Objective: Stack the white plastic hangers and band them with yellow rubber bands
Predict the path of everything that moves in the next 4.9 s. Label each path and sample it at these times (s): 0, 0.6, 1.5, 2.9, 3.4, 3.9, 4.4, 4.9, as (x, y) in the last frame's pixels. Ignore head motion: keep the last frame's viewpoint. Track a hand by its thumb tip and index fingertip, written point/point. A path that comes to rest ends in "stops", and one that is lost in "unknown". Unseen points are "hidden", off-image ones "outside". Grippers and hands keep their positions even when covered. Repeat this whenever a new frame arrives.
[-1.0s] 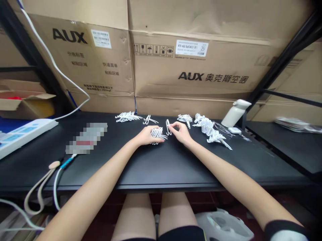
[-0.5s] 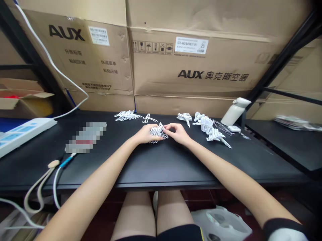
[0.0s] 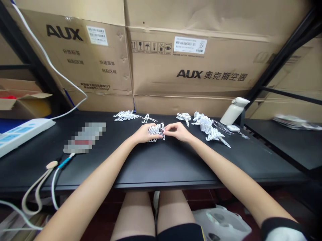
white plastic hanger: (147, 118) (147, 118) (147, 118) (147, 118) (159, 121) (167, 127) (169, 131) hidden
right hand: (163, 133)/(165, 134) (162, 135)/(164, 136) (160, 141)/(160, 135) (157, 119)/(157, 119) (169, 124)/(167, 125) (171, 129)/(172, 130) (173, 134)/(173, 134) (165, 139)/(167, 139)

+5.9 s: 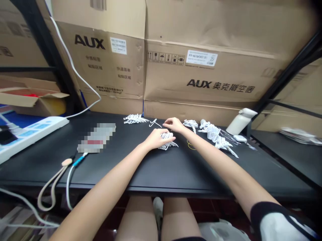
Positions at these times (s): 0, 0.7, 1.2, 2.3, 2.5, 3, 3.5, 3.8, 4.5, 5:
white plastic hanger: (154, 123) (179, 125) (182, 137) hidden hidden hidden hidden hidden hidden hidden
left hand: (175, 139)/(169, 139) (175, 138)/(169, 140) (175, 136)/(169, 137) (176, 138)/(172, 138) (176, 138)/(171, 137) (177, 137)/(172, 137) (176, 137)/(171, 137) (177, 138)/(173, 137) (176, 130)/(175, 130) (176, 130)/(176, 131)
right hand: (163, 125)/(164, 126) (182, 133)/(184, 133) (187, 140)/(187, 141) (180, 142)/(178, 144) (180, 142)/(179, 144) (179, 142)/(178, 144) (178, 143)/(178, 144) (176, 143)/(176, 144) (174, 142)/(172, 136) (176, 141)/(175, 139)

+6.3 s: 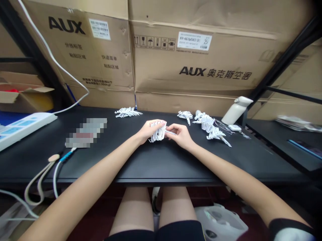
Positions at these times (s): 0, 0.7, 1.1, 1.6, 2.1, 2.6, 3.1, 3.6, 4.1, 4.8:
yellow rubber band: hidden hidden (185, 133) (185, 133) (175, 123) (171, 127) (172, 126) (173, 124) hidden hidden
left hand: (166, 123)/(167, 123) (166, 124)/(164, 126) (161, 117)/(160, 121) (158, 118)/(160, 121) (163, 120)/(162, 123) (164, 121)/(163, 123) (167, 123)/(166, 124) (164, 122)/(164, 123) (163, 121)/(162, 123) (160, 118)/(160, 120)
right hand: (164, 134)/(167, 133) (163, 134)/(164, 133) (179, 117)/(178, 120) (188, 132)/(189, 133) (178, 120)/(176, 118) (165, 131)/(164, 128) (163, 133)/(161, 132) (174, 120)/(173, 122) (172, 125)/(174, 120) (175, 119)/(177, 122)

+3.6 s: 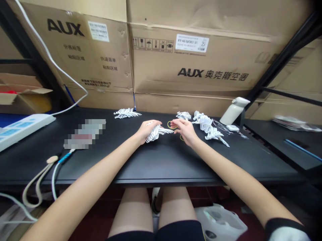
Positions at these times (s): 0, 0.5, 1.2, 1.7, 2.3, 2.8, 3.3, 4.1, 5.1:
stack of white plastic hangers: (155, 133) (154, 132) (153, 130) (157, 132) (157, 132) (153, 127) (154, 128) (152, 127) (157, 134)
yellow rubber band: (172, 125) hidden hidden hidden hidden (159, 129) (160, 127) (158, 131) (170, 128)
left hand: (162, 123)/(162, 124) (161, 122)/(161, 123) (159, 119)/(158, 121) (162, 120)/(163, 121) (167, 127)/(165, 125) (155, 116)/(154, 119) (157, 117)/(156, 119) (154, 117)/(153, 120) (166, 123)/(165, 125)
right hand: (173, 120)/(171, 123) (171, 125)/(172, 121) (173, 120)/(175, 122) (161, 133)/(164, 128) (164, 133)/(165, 133) (161, 133)/(161, 132) (163, 130)/(161, 129) (161, 137)/(158, 139) (176, 126)/(175, 124)

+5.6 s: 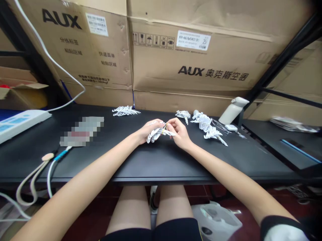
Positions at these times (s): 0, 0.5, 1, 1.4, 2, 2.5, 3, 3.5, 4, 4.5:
stack of white plastic hangers: (156, 134) (158, 132) (159, 132) (161, 130) (165, 134) (165, 135) (168, 133) (167, 132) stops
yellow rubber band: (165, 127) (167, 126) (169, 128) (172, 127) hidden hidden hidden hidden hidden hidden
left hand: (166, 125)/(164, 126) (167, 125)/(164, 124) (168, 128)/(165, 125) (170, 130)/(166, 123) (172, 141)/(174, 126) (169, 141)/(169, 128) (170, 140)/(170, 129) (170, 136)/(167, 132) (168, 135)/(165, 129) (169, 135)/(165, 129)
right hand: (168, 125)/(168, 126) (172, 121)/(171, 116) (170, 125)/(172, 114) (175, 120)/(177, 119) (161, 135)/(159, 126) (162, 132)/(160, 130) (162, 132)/(163, 128) (172, 123)/(174, 124) (170, 132)/(169, 130) (171, 133)/(172, 134)

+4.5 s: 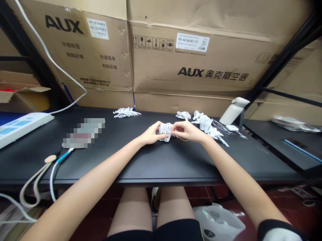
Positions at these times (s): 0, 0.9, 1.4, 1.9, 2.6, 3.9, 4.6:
stack of white plastic hangers: (166, 132) (169, 134) (172, 133) (172, 132) (172, 132) (173, 136) (174, 129)
left hand: (169, 137)/(165, 130) (171, 138)/(168, 134) (167, 133)/(170, 130) (166, 132)/(167, 132) (165, 132)/(167, 132) (168, 134)/(169, 136) (166, 130)/(166, 131)
right hand: (171, 134)/(172, 136) (167, 132)/(165, 128) (170, 128)/(168, 126) (169, 128)/(169, 126) (171, 124)/(170, 125) (169, 127)/(168, 130) (169, 130)/(171, 125)

